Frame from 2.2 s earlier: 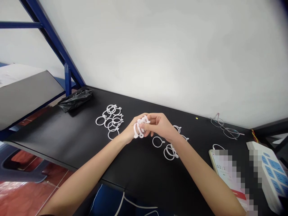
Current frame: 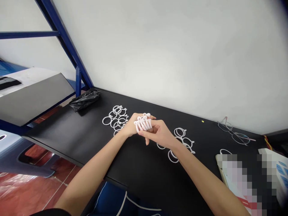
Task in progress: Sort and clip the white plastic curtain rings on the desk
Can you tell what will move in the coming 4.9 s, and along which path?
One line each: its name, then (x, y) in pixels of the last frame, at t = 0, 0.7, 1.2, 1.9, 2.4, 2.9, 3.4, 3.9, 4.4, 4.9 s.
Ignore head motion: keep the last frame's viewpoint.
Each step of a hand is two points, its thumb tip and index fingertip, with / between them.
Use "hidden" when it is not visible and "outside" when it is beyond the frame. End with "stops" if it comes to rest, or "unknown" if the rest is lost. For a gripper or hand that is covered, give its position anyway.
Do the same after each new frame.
bunch of white curtain rings: (143, 123) (130, 120) (125, 120) stops
bunch of white curtain rings: hidden (180, 135) (180, 135) (179, 134) (187, 133) (177, 130) (165, 126) (160, 127) (158, 127) (150, 122)
left hand: (152, 124)/(154, 121) (129, 117)/(126, 122) (121, 114)/(122, 108) (161, 141)/(160, 137) (174, 137)/(175, 139) (163, 131)/(164, 131) (157, 120)/(158, 120) (157, 119)/(162, 119) (159, 121)/(161, 117) (161, 135)/(164, 140)
right hand: (138, 135)/(140, 134) (162, 117)/(160, 115) (178, 119)/(176, 116) (179, 133)/(183, 130) (187, 135)/(188, 132) unknown

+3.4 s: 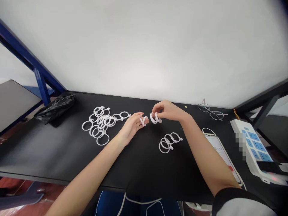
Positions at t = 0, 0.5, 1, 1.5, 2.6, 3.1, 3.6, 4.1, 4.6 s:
bunch of white curtain rings: (151, 119) (146, 121) (143, 121) (133, 118) (135, 116) (134, 118) (127, 120) (123, 123) (124, 119)
left hand: (141, 114)/(143, 114) (141, 113)/(147, 112) (142, 115)/(146, 110) (146, 129)/(149, 133) (136, 121)/(144, 141) (135, 117)/(130, 110) (134, 122)/(140, 112) (135, 119)/(138, 108) (134, 119)/(136, 111)
right hand: (156, 116)/(154, 117) (149, 118)/(146, 118) (148, 116)/(144, 111) (142, 108)/(143, 124) (140, 119)/(132, 118) (132, 126)/(132, 121) (124, 129)/(126, 133) (120, 135)/(123, 138) (123, 125)/(124, 132)

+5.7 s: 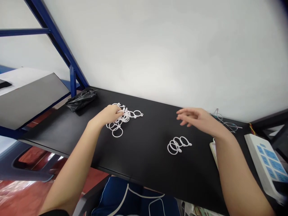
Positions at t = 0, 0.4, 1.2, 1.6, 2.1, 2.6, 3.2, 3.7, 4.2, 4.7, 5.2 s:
small bunch of white curtain rings: (178, 145) (178, 147) (169, 140) (174, 141) (175, 120) (150, 117) (151, 119) (152, 121) (155, 122) (152, 131) (147, 130)
left hand: (124, 113)/(120, 117) (121, 116)/(118, 111) (131, 117)/(131, 112) (171, 154)/(169, 142) (165, 136)/(163, 138) (149, 111)/(152, 116) (155, 119)/(152, 125) (155, 125)/(152, 133) (156, 126)/(153, 125) (151, 131)/(155, 130) (154, 129)/(158, 125)
right hand: (178, 117)/(176, 116) (179, 142)/(182, 141) (173, 140)/(171, 142) (176, 134)/(183, 135) (174, 119)/(179, 119) (155, 123)/(152, 122) (156, 121)/(156, 120) (153, 123)/(151, 124) (152, 127)/(154, 126) (147, 128)/(146, 138) (142, 136)/(139, 138)

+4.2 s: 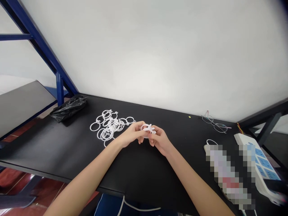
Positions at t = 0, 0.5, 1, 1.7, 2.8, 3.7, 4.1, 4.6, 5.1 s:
small bunch of white curtain rings: (148, 129) (146, 139) (140, 138) (145, 129) hidden hidden hidden hidden hidden
pile of white curtain rings: (110, 126) (110, 126) (110, 126) (112, 125) (150, 135) (157, 133) (154, 136) (156, 135) (156, 135)
left hand: (150, 133)/(147, 132) (145, 138)/(150, 136) (148, 136)/(153, 131) (121, 121)/(120, 116) (155, 122)/(156, 120) (152, 146)/(154, 124) (150, 139)/(152, 124) (140, 125)/(141, 122) (136, 129)/(140, 127)
right hand: (146, 134)/(148, 133) (140, 135)/(140, 147) (135, 146)/(132, 148) (144, 134)/(145, 132) (152, 135)/(155, 126) (173, 122)/(170, 122) (168, 124)/(166, 125) (173, 125)/(171, 123) (170, 126)/(167, 124)

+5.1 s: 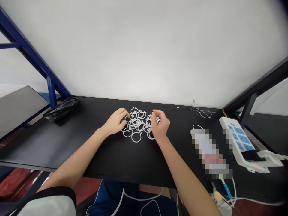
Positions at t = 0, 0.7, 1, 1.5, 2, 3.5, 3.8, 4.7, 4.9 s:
white plastic curtain ring: (127, 131) (127, 124) (130, 125) (127, 127) (128, 127) (118, 130) (116, 132) (114, 135) (108, 128)
left hand: (125, 121)/(130, 119) (130, 127)/(131, 126) (131, 126)/(131, 122) (134, 124)/(135, 122) (133, 124)/(134, 120) (123, 125)/(131, 131) (122, 128)/(130, 133) (123, 129)/(129, 136) (125, 128)/(127, 125)
right hand: (154, 113)/(152, 112) (149, 116)/(147, 115) (135, 122)/(134, 122) (133, 123)/(134, 123) (134, 123)/(135, 124) (131, 133)/(132, 137) (131, 136)/(132, 140) (131, 137)/(131, 141) (135, 132)/(136, 139)

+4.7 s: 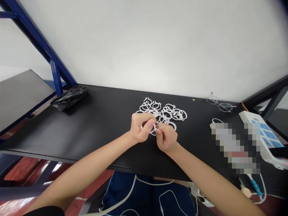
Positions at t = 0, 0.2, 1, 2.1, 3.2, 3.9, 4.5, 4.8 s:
white plastic curtain ring: (148, 127) (147, 119) (113, 109) stops
white plastic curtain ring: hidden hidden (142, 116) (141, 115) (145, 115) (141, 119) (139, 122) (139, 124)
left hand: (153, 120)/(154, 128) (153, 119)/(149, 116) (123, 108)/(118, 104) (141, 119)/(138, 119) (146, 122)/(144, 112) (150, 126)/(147, 114) (148, 119)/(145, 126) (143, 115)/(144, 126)
right hand: (156, 130)/(155, 135) (160, 124)/(159, 132) (171, 115)/(167, 122) (172, 113)/(167, 119) (152, 120)/(150, 118) (148, 124)/(146, 124) (148, 126)/(147, 132) (146, 128)/(147, 135)

